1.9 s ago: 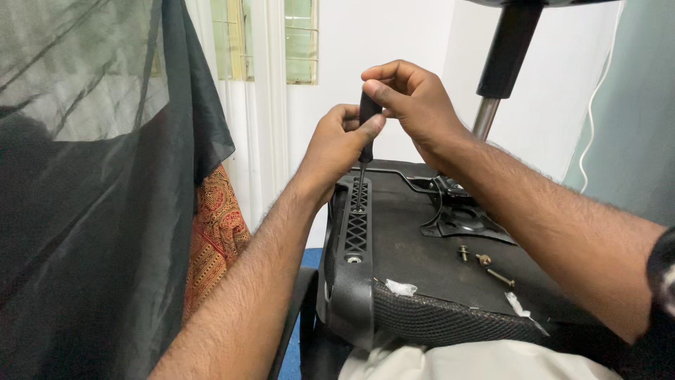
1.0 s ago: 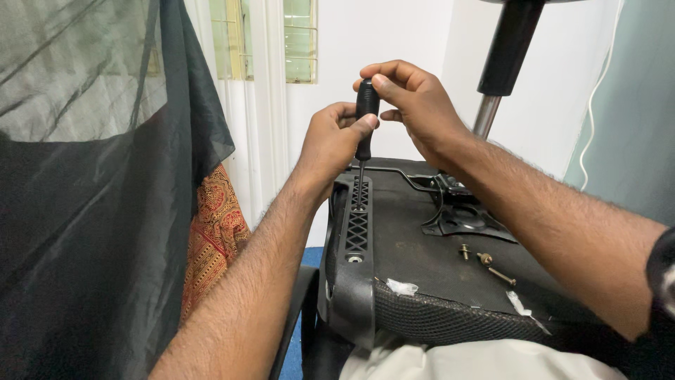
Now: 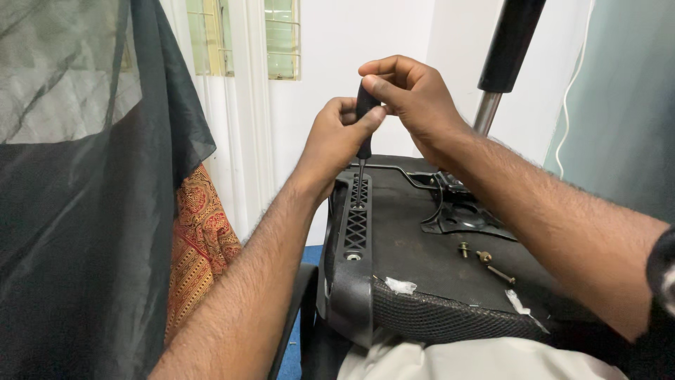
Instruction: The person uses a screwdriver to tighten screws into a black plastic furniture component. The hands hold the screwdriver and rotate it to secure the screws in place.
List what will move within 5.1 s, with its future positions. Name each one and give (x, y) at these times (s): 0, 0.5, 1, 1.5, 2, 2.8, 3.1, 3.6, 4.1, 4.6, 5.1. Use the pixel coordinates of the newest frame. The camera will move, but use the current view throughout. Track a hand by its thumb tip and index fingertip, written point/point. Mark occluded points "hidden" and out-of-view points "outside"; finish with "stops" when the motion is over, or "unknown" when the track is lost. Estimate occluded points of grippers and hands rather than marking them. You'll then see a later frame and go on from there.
left hand: (381, 109)/(367, 105) (388, 123)/(364, 112) (381, 112)/(371, 112) (375, 105)/(384, 117) (393, 118)/(364, 114) (382, 107)/(367, 104) (375, 117)/(373, 117) (375, 112)/(378, 118) (379, 114)/(363, 113) (381, 123)/(358, 114) (374, 116)/(368, 115)
right hand: (369, 80)/(362, 78) (371, 75)/(369, 80) (377, 71)/(367, 73) (378, 78)/(365, 75) (366, 82)/(367, 77) (375, 76)/(369, 74) (383, 73)/(368, 72) (381, 79)/(371, 75) stops

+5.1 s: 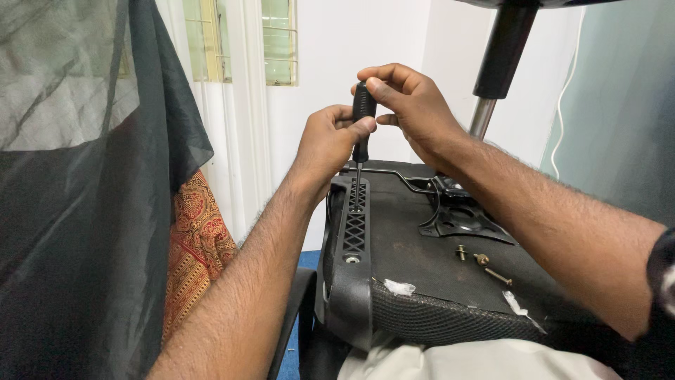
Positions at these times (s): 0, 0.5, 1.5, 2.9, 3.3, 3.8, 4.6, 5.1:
left hand: (371, 120)/(366, 119) (368, 118)/(374, 121) (383, 127)/(359, 120) (384, 129)/(358, 116) (368, 119)/(365, 114) (368, 112)/(366, 113) (371, 116)/(369, 115) (376, 110)/(366, 116)

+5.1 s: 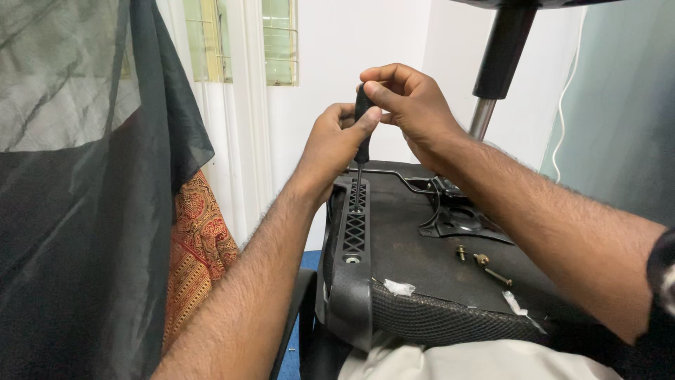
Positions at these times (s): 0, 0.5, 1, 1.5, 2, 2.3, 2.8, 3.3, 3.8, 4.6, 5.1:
left hand: (376, 110)/(366, 116) (385, 131)/(357, 121) (374, 123)/(362, 117) (369, 121)/(366, 114) (370, 108)/(364, 109) (372, 114)/(364, 111) (371, 119)/(374, 118) (377, 119)/(364, 115) (385, 123)/(358, 117) (384, 122)/(363, 117) (376, 122)/(359, 117)

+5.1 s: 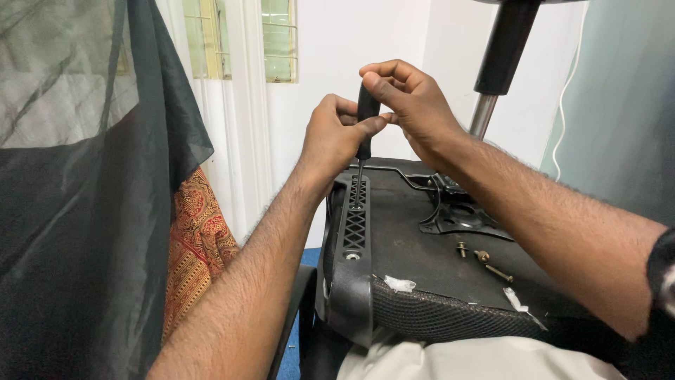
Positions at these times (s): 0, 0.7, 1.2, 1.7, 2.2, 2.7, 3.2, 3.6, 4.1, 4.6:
left hand: (377, 120)/(360, 114) (386, 121)/(357, 117) (374, 112)/(370, 112) (368, 105)/(375, 110) (377, 105)/(370, 110) (391, 120)/(359, 111) (377, 118)/(359, 114) (369, 111)/(371, 113) (372, 108)/(365, 108) (388, 121)/(362, 115)

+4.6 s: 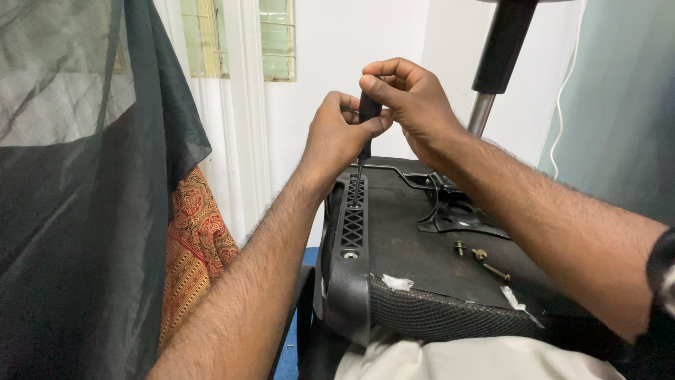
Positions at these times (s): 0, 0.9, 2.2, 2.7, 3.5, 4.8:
left hand: (387, 119)/(361, 113) (369, 105)/(371, 112) (367, 110)/(376, 122) (377, 104)/(366, 109) (369, 110)/(376, 118) (370, 111)/(373, 112)
right hand: (366, 81)/(366, 78) (382, 75)/(369, 69) stops

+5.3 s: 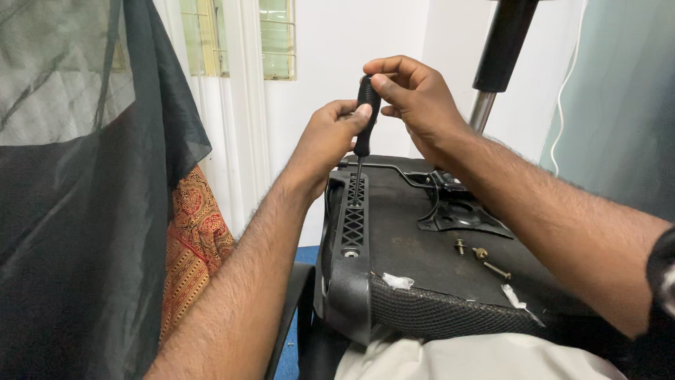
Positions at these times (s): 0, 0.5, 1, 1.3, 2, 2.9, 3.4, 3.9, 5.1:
left hand: (366, 108)/(364, 109) (382, 128)/(358, 119) (375, 116)/(360, 110) (375, 111)/(365, 109) (370, 115)/(367, 113) (374, 126)/(358, 114) (371, 118)/(363, 110) (366, 111)/(362, 105) (370, 115)/(372, 112)
right hand: (374, 79)/(367, 76) (362, 89)/(364, 76) (369, 77)/(363, 73) (372, 79)/(364, 75) (382, 78)/(371, 70) (366, 86)/(365, 74) (375, 82)/(368, 69) (382, 81)/(371, 68) (381, 86)/(373, 73)

